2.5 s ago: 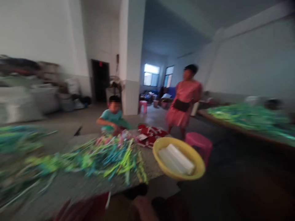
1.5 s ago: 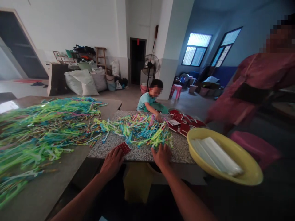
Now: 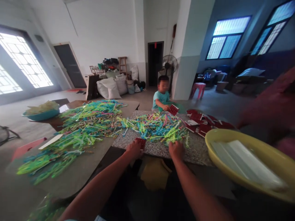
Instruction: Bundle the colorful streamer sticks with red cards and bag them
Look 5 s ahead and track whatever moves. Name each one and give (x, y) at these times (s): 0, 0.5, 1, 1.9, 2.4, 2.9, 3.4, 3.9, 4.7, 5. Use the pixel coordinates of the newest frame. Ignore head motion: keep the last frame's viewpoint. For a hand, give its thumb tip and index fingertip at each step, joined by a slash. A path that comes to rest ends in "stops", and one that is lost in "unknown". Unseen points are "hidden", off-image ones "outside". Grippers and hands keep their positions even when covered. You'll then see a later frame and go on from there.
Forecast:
red perforated card: (140, 144) (141, 144) (142, 146) (144, 148) (140, 149) (141, 150) (140, 150) (141, 151) (139, 147) (137, 146)
pink streamer stick: hidden hidden (166, 119) (159, 130) (152, 134) (143, 132) (136, 132) (136, 134) (133, 135) (130, 134)
left hand: (143, 154)/(141, 146) (137, 142)/(138, 138) (141, 147)/(139, 143) (141, 148)/(141, 146) (135, 148)/(135, 142) (137, 148)/(135, 144) (136, 148)/(135, 143) (136, 148)/(136, 143) (134, 142)/(134, 142) (131, 142)/(131, 143)
right hand: (172, 142)/(173, 143) (168, 126)/(168, 128) (165, 127)/(167, 127) (150, 138)/(152, 141) (142, 141)/(143, 140) (137, 141)/(139, 143) (135, 141)/(136, 142) (135, 141)/(136, 141) (148, 132)/(146, 131) (147, 135)/(146, 134)

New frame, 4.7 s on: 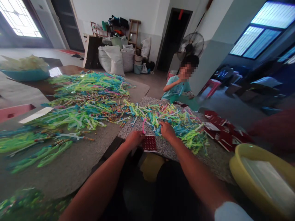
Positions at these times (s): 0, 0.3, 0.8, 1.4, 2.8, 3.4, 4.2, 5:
red perforated card: (149, 144) (147, 141) (144, 141) (144, 141) (141, 139) (139, 141) (143, 139) (144, 140)
pink streamer stick: (143, 127) (140, 126) (136, 125) (137, 125) (142, 127) (140, 125) stops
blue streamer stick: hidden (155, 131) (144, 131) (156, 127) (146, 133) (143, 128) (138, 126) (141, 126)
lime green streamer stick: hidden hidden hidden hidden hidden hidden (144, 118) (154, 125)
left hand: (144, 137)/(143, 136) (140, 135)/(139, 136) (138, 136)/(137, 135) (138, 136)/(137, 135) (139, 136)/(141, 135) (137, 136)/(141, 134) (136, 135)/(138, 134) (136, 135)/(139, 134)
right hand: (162, 127)/(158, 125) (160, 131)/(157, 128) (151, 132)/(152, 130) (158, 128)/(158, 128) (142, 136)/(144, 136) (140, 136)/(141, 136) (146, 121)/(149, 121) (147, 132)/(146, 135)

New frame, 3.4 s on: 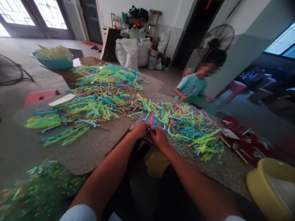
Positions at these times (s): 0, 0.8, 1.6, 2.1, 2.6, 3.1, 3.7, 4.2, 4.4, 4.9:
lime green streamer stick: hidden (155, 114) (167, 123) (163, 127) (161, 125) (156, 123) (152, 122) stops
right hand: (151, 131)/(152, 132) (158, 117)/(161, 117) (158, 128)/(157, 131) (154, 133)/(152, 133) (152, 133)/(152, 134) (150, 132)/(151, 133) (151, 133)/(150, 134) (161, 124)/(164, 124) (160, 120)/(161, 124) (165, 117)/(163, 116)

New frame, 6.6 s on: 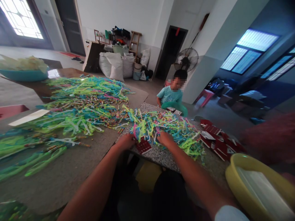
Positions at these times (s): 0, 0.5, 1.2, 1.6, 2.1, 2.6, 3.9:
pink streamer stick: (158, 131) (157, 136) (155, 132) (150, 136) (151, 136) (155, 138) (143, 139)
right hand: (158, 137)/(160, 138) (156, 135)/(159, 139) (146, 145)/(145, 146) (141, 147)/(142, 149) (141, 147)/(141, 149) (143, 145)/(142, 145) (140, 146)/(140, 143)

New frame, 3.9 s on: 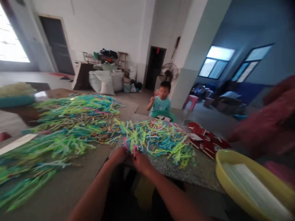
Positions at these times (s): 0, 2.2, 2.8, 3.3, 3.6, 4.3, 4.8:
right hand: (132, 158)/(132, 156) (195, 135)/(202, 127) (136, 148)/(138, 148) (142, 155)/(145, 158) (139, 159)/(139, 158) (137, 159)/(139, 164) (137, 161)/(137, 164)

